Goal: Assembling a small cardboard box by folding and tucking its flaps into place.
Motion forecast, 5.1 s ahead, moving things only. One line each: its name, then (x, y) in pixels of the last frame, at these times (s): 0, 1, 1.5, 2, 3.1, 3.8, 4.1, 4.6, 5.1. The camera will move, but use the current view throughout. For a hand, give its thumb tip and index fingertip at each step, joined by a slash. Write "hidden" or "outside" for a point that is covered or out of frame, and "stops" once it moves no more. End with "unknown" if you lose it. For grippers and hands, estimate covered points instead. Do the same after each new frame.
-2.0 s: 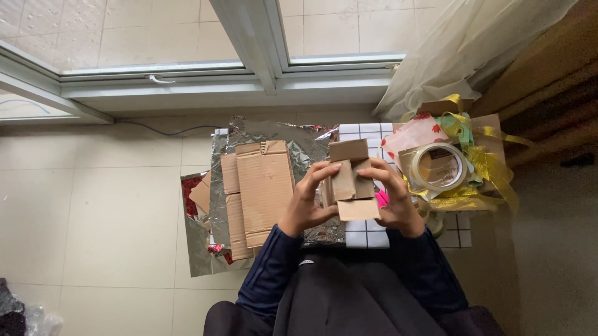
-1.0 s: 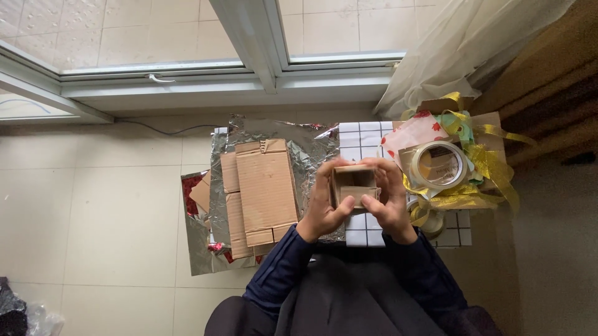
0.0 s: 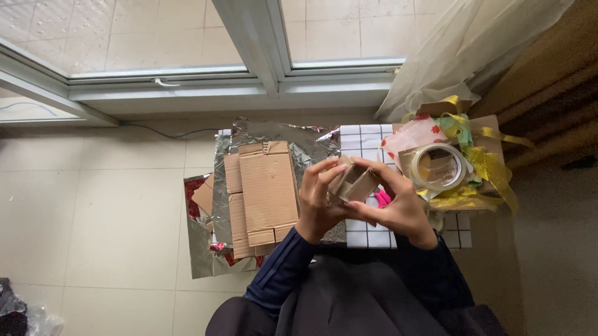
small brown cardboard box: (354, 183) (346, 185) (346, 185) (346, 181) (347, 183) (349, 187) (347, 195) (351, 195) (353, 192)
left hand: (369, 197)/(345, 164) (347, 220)/(313, 169) (324, 210)/(330, 172) (328, 189)/(323, 172) (332, 196)/(335, 162) (334, 188)/(338, 162) (341, 195)/(338, 160) (351, 223)/(342, 168) (350, 225)/(324, 156)
right hand: (348, 210)/(355, 160) (377, 202)/(377, 173) (371, 197)/(368, 171) (370, 184)/(365, 168) (372, 193)/(359, 164) (372, 193)/(357, 164) (368, 231)/(352, 164) (350, 225)/(354, 171) (374, 241)/(383, 156)

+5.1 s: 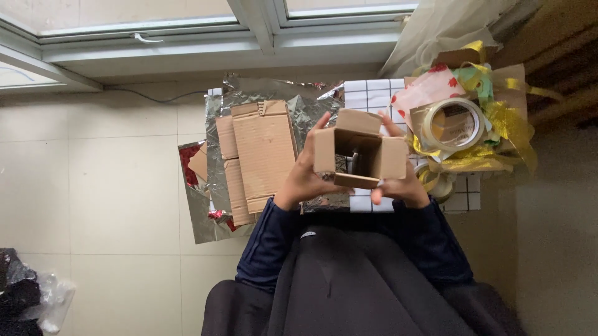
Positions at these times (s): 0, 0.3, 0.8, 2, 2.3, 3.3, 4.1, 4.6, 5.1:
small brown cardboard box: (358, 152) (356, 145) (335, 145) (377, 126) (371, 98) (351, 135) (356, 139) stops
left hand: (354, 188)/(325, 112) (351, 173)/(329, 123) (319, 202)/(289, 95) (339, 163)/(333, 123) (340, 152)/(327, 116) (351, 164)/(333, 114) (354, 164)/(329, 118) (343, 177)/(326, 139) (333, 155)/(331, 132)
right hand: (379, 203)/(390, 111) (368, 183)/(372, 153) (357, 176)/(361, 127) (357, 137)/(339, 122) (354, 128)/(386, 123) (346, 161)/(361, 118) (357, 163)/(378, 120) (370, 170)/(381, 133) (383, 148)/(375, 124)

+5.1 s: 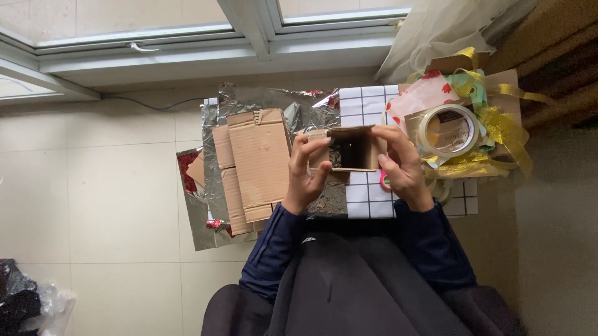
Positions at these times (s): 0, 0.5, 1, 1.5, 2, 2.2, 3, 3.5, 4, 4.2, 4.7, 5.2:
left hand: (330, 164)/(328, 140) (344, 181)/(334, 131) (352, 197)/(336, 130) (357, 185)/(333, 130) (350, 191)/(332, 130) (354, 186)/(332, 129) (365, 197)/(340, 125) (357, 192)/(335, 136) (358, 191)/(325, 123) (350, 197)/(311, 122) (358, 198)/(304, 130) (346, 167)/(308, 152)
right hand: (380, 156)/(371, 132) (361, 181)/(367, 121) (350, 185)/(364, 118) (347, 186)/(358, 126) (345, 185)/(360, 128) (351, 185)/(360, 126) (354, 186)/(357, 127) (353, 189)/(359, 129) (369, 183)/(374, 124) (374, 178)/(376, 125) (362, 163)/(367, 124) (360, 161)/(364, 128)

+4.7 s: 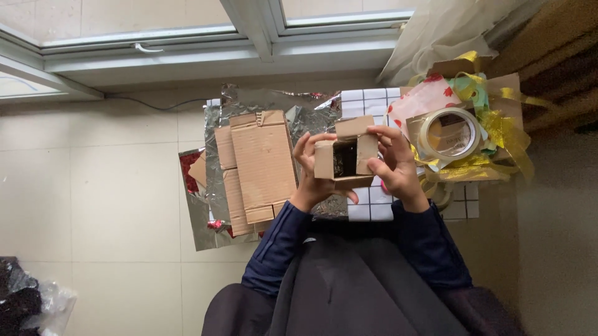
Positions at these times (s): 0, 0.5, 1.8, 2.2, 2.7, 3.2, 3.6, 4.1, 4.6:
small brown cardboard box: (347, 157) (347, 159) (350, 157) (350, 156) (349, 157) (349, 158) (348, 159) (339, 169) (341, 170)
left hand: (361, 200)/(308, 132) (349, 169)/(310, 153) (350, 200)/(345, 146) (346, 174)/(333, 141) (346, 165)/(346, 150) (344, 162)/(344, 143) (337, 154)/(343, 122) (336, 164)/(354, 120) (341, 164)/(339, 152)
right hand: (365, 165)/(370, 127) (363, 163)/(367, 130) (362, 165)/(370, 121) (375, 167)/(369, 134) (361, 173)/(362, 155) (361, 176)/(362, 154) (350, 192)/(360, 162) (337, 192)/(344, 180) (336, 194)/(343, 167)

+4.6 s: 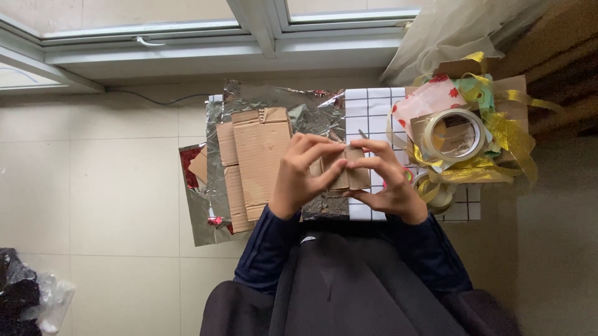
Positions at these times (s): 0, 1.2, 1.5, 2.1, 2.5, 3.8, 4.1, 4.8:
small brown cardboard box: (345, 168) (357, 160) (354, 162) (352, 160) (351, 157) (351, 153) (353, 156) (352, 159)
left hand: (344, 162)/(343, 150) (326, 174)/(337, 145) (348, 188)/(335, 147) (345, 181)/(336, 151) (344, 186)/(335, 136) (347, 181)/(345, 157) (345, 179)/(342, 172) (351, 189)/(340, 133)
right hand: (339, 193)/(346, 165) (378, 183)/(386, 140) (376, 191)/(377, 149) (362, 177)/(367, 146) (357, 189)/(360, 132) (355, 185)/(358, 161) (362, 189)/(356, 163) (354, 202)/(358, 130)

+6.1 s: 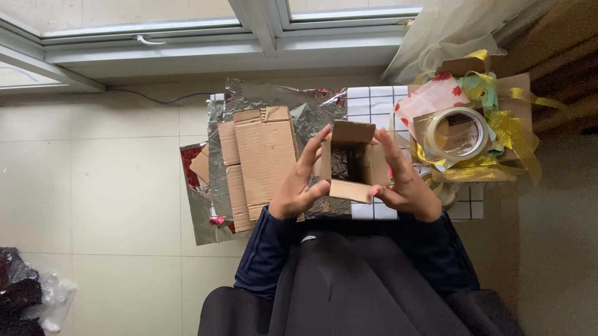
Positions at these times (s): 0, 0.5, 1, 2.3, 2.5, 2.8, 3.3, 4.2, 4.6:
left hand: (332, 188)/(329, 128) (341, 192)/(351, 138) (344, 183)/(357, 150) (344, 226)/(352, 152) (355, 186)/(352, 151) (353, 175)/(350, 152) (350, 170)/(353, 147) (342, 145)/(349, 139) (346, 147)/(349, 142)
right hand: (368, 198)/(381, 130) (356, 181)/(351, 136) (363, 171)/(351, 136) (389, 228)/(357, 146) (373, 205)/(358, 147) (362, 182)/(357, 149) (349, 203)/(362, 152) (343, 180)/(361, 154) (343, 184)/(354, 163)

